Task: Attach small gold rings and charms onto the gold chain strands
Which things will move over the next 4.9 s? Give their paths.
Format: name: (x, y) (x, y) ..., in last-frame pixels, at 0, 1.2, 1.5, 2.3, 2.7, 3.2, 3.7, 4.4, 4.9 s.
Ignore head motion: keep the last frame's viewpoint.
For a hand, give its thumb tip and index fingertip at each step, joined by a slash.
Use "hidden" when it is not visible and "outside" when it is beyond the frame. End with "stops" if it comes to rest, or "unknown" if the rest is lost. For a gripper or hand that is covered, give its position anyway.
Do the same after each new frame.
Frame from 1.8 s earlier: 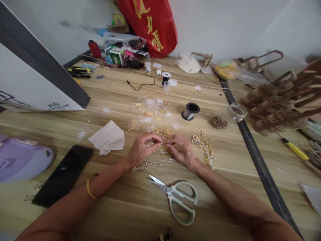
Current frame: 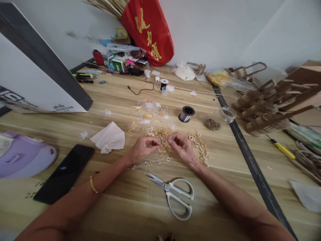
small gold charm piece on thin strand: (167, 142) (161, 145) stops
right hand: (169, 140)/(169, 143) (164, 149)/(162, 150) stops

